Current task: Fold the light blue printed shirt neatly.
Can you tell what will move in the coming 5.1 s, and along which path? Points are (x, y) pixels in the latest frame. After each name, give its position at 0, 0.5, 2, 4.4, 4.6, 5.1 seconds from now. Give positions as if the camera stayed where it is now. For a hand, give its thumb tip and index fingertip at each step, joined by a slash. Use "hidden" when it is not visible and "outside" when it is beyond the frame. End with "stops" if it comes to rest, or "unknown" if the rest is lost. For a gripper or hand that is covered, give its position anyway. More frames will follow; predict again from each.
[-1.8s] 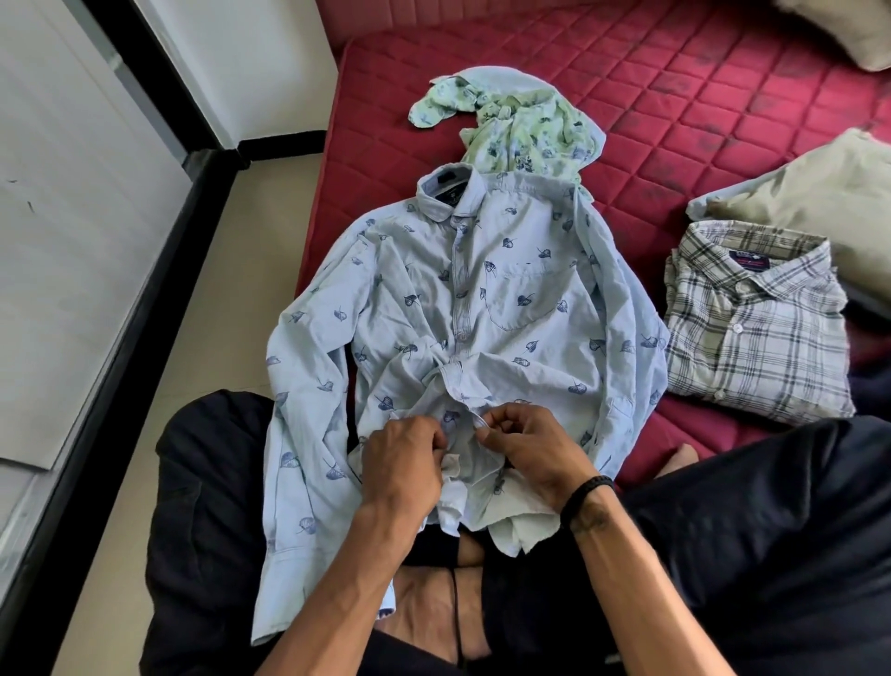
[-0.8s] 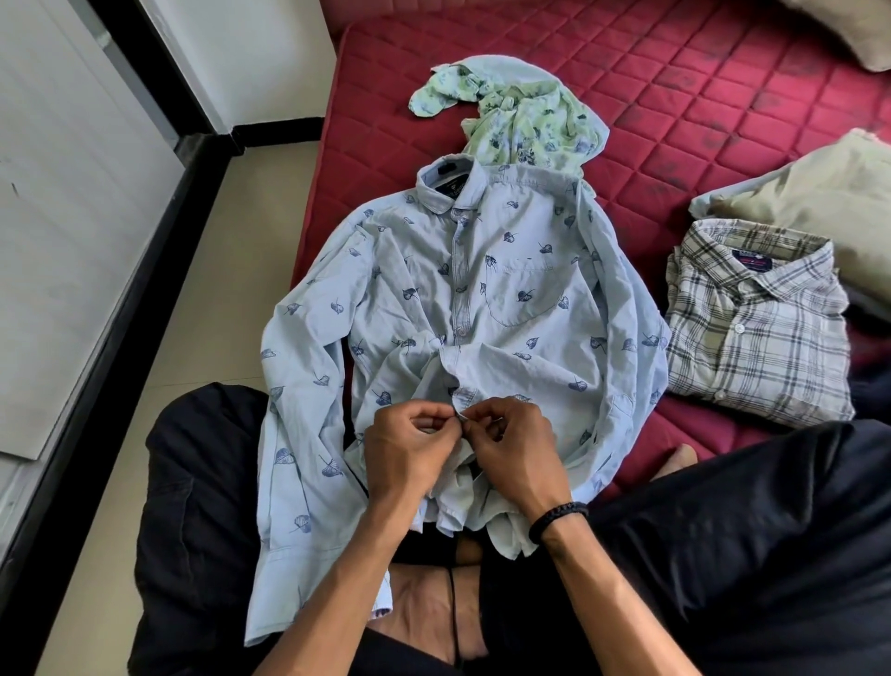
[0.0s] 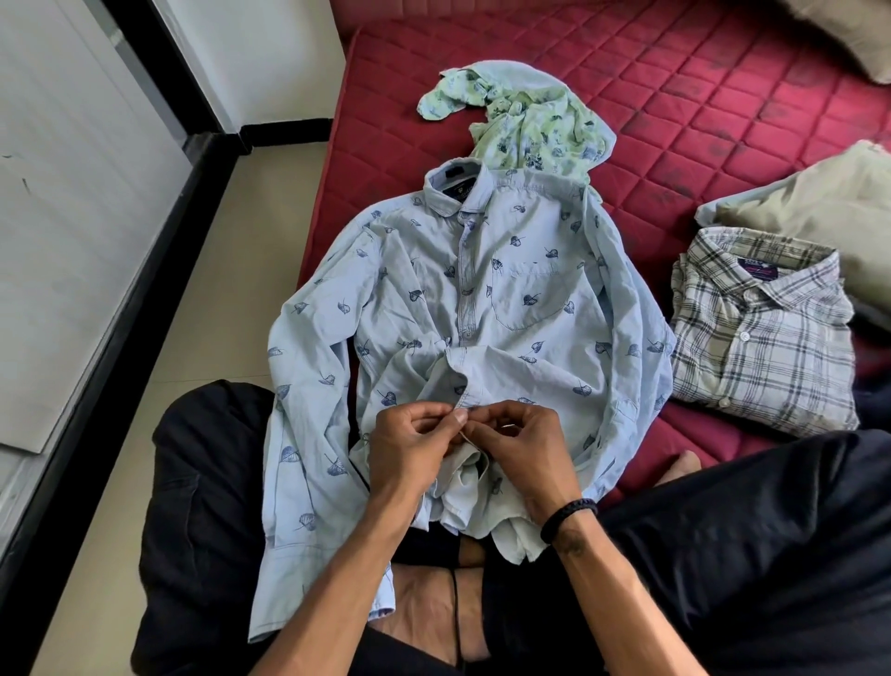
light blue printed shirt: (476, 328) (474, 327) (460, 225) (693, 101) (617, 269) (442, 280)
left hand: (468, 412)/(458, 411) (458, 409)/(459, 386) (339, 1)/(288, 31) outside (387, 72)/(418, 67) (263, 175)/(282, 166)
right hand: (460, 422)/(470, 425) (472, 408)/(466, 412) outside outside (435, 373)/(467, 376) (206, 373)/(232, 382)

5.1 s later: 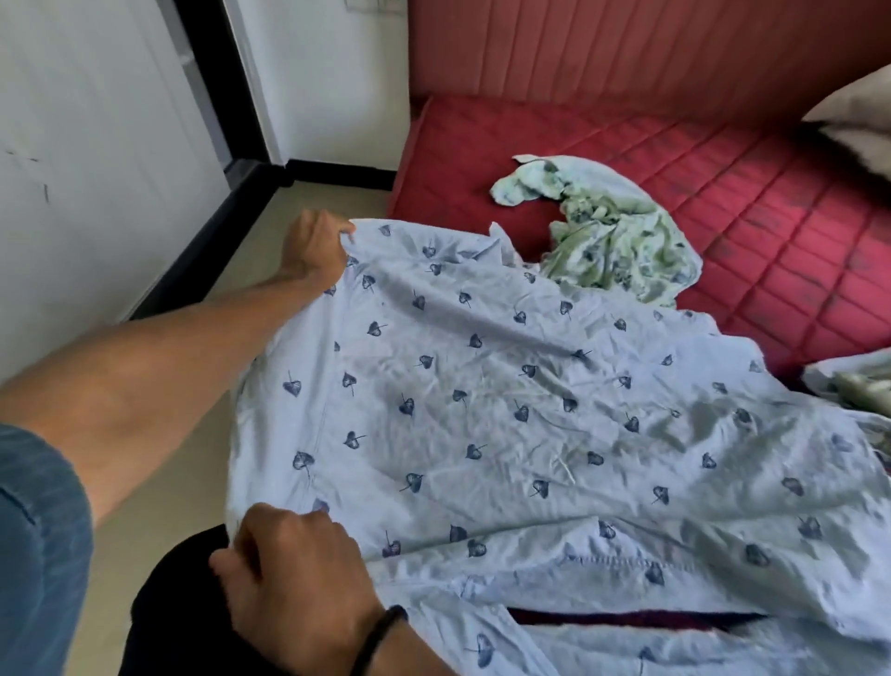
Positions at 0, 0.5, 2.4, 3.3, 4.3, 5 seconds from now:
light blue printed shirt: (536, 432) (585, 458) (608, 517) (544, 396) (591, 416) (617, 472)
left hand: (323, 242)/(345, 234) (587, 633)/(565, 565) (234, 492)/(270, 486) (278, 371)/(269, 401) (294, 456)/(277, 422) (316, 419)/(338, 408)
right hand: (212, 543)/(242, 549) outside/(790, 610) outside (775, 418)/(804, 397) unknown

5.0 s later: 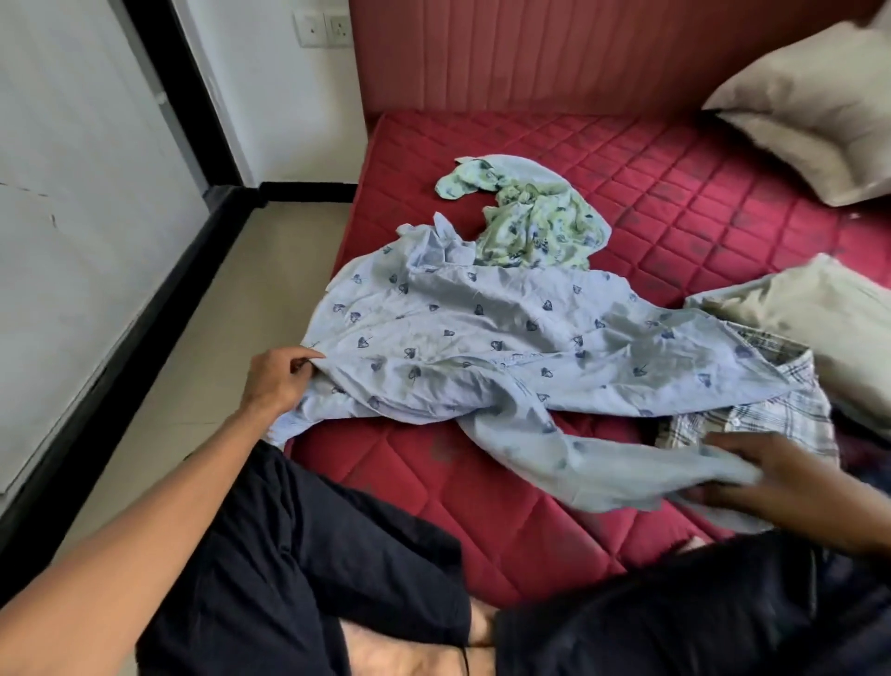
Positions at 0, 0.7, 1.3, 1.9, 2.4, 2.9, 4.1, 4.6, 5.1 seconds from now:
light blue printed shirt: (501, 348) (505, 343) (498, 348) (478, 366) (475, 364) (485, 378) (445, 384) (489, 377) (513, 379)
left hand: (301, 366)/(317, 358) (309, 367)/(318, 364) (414, 405)/(423, 386) (364, 272)/(346, 279) (376, 268)/(359, 281) (318, 394)/(315, 376) (329, 398)/(316, 393) (318, 417)/(312, 409) (489, 340)/(471, 320)
right hand: (686, 506)/(695, 490) (833, 364)/(783, 333) (615, 440)/(610, 389) (586, 281)/(606, 284) (625, 251)/(629, 235) (725, 344)/(730, 335) (432, 210)/(451, 213) (669, 329)/(676, 322) (679, 352)/(700, 336)

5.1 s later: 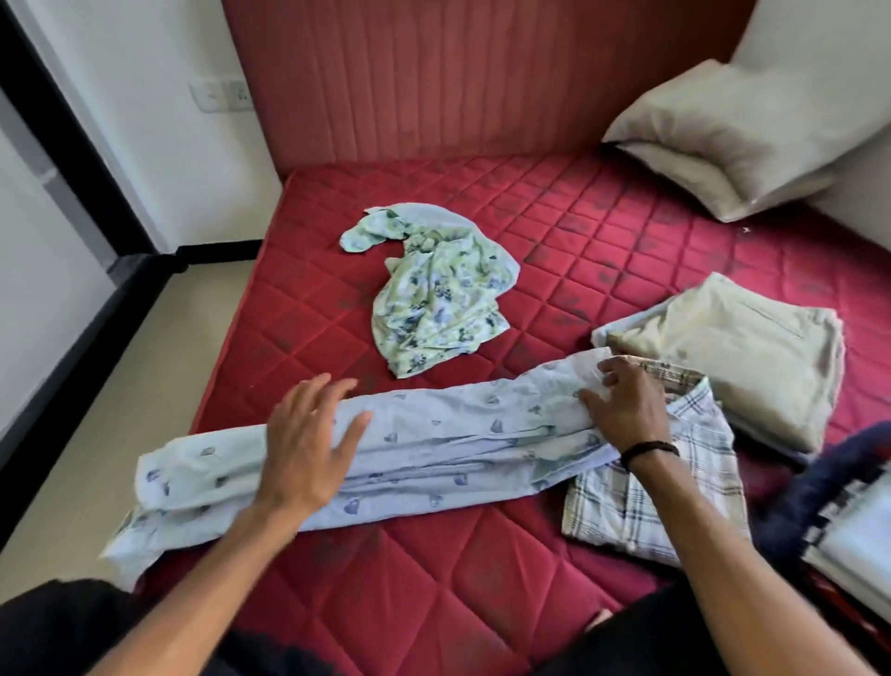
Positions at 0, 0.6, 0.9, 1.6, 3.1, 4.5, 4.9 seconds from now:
light blue printed shirt: (404, 453) (397, 457) (404, 451) (365, 459) (337, 473) (326, 472) (431, 469)
left hand: (365, 417)/(351, 392) (596, 491)/(551, 397) (572, 433)/(563, 400) (456, 371)/(508, 394) (390, 389)/(374, 403) (412, 439)/(397, 409) (519, 432)/(509, 419)
right hand: (578, 398)/(599, 377) (610, 411)/(649, 447) (629, 398)/(645, 423) (541, 411)/(532, 381) (404, 428)/(398, 421) (463, 446)/(483, 434) (572, 421)/(581, 417)

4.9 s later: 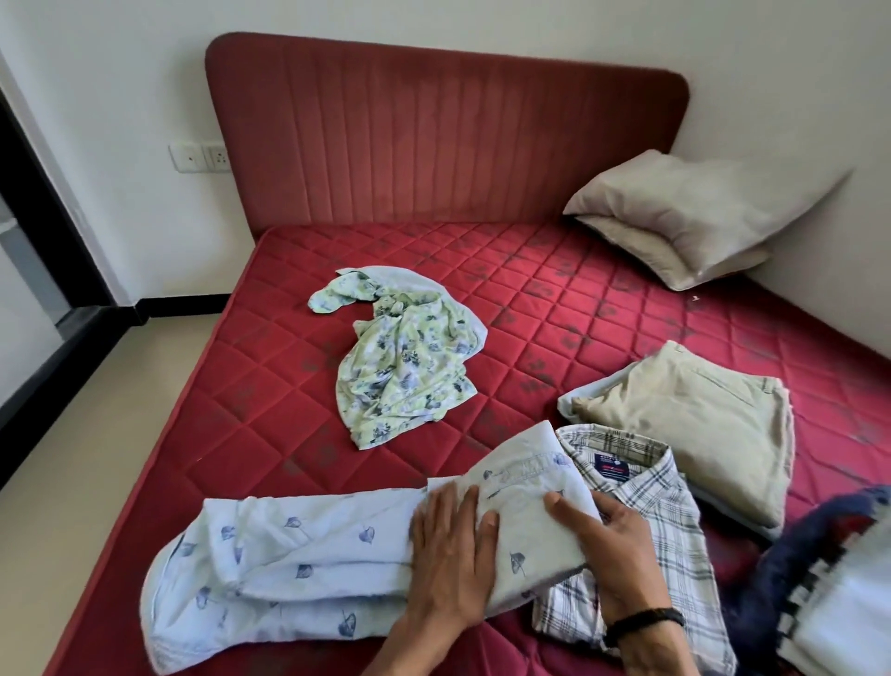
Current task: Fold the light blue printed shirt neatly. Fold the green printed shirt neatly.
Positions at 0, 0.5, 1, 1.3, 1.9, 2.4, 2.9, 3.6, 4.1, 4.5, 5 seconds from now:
light blue printed shirt: (390, 557) (269, 551) (177, 576) (223, 569) (193, 612) outside (634, 527) (622, 496) (578, 307) (571, 329) (571, 329)
green floral printed shirt: (408, 355) (408, 355) (408, 355) (408, 355) (408, 355) (408, 355) (408, 355) (408, 355) (408, 355) (388, 376) (352, 477)
folded plaid shirt: (647, 537) (647, 537) (647, 537) (647, 537) (647, 537) (647, 537) (647, 537) (623, 598) (551, 357) (544, 376) (544, 376)
left hand: (484, 512)/(475, 494) (242, 490)/(343, 500) (84, 518)/(181, 520) (267, 536)/(262, 507) (179, 562)/(238, 562) (411, 564)/(462, 562) (596, 506)/(549, 504) (583, 455)/(570, 482) (521, 300)/(503, 313) (426, 389)/(411, 378) (271, 508)/(286, 508)
right hand: (537, 504)/(547, 496) (275, 615)/(299, 565) (238, 578)/(262, 513) (256, 586)/(270, 519) (288, 585)/(311, 557) (527, 623)/(562, 551) (652, 518)/(656, 518) (632, 479)/(618, 505) (587, 330)/(588, 339) (570, 350)/(590, 329) (366, 585)/(392, 471)

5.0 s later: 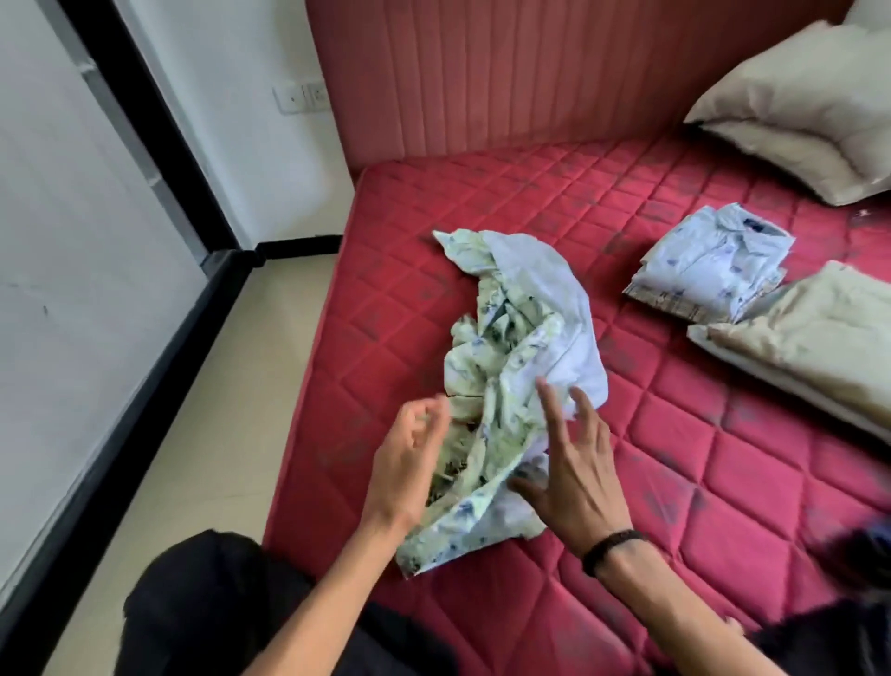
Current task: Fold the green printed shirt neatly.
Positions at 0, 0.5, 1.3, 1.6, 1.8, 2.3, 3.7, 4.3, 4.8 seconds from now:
green floral printed shirt: (508, 383) (449, 364) outside hidden hidden outside (402, 91) (481, 423) (477, 461)
left hand: (449, 401)/(448, 408) (325, 296)/(334, 274) unknown
right hand: (514, 480)/(540, 381) (477, 233)/(488, 185) unknown

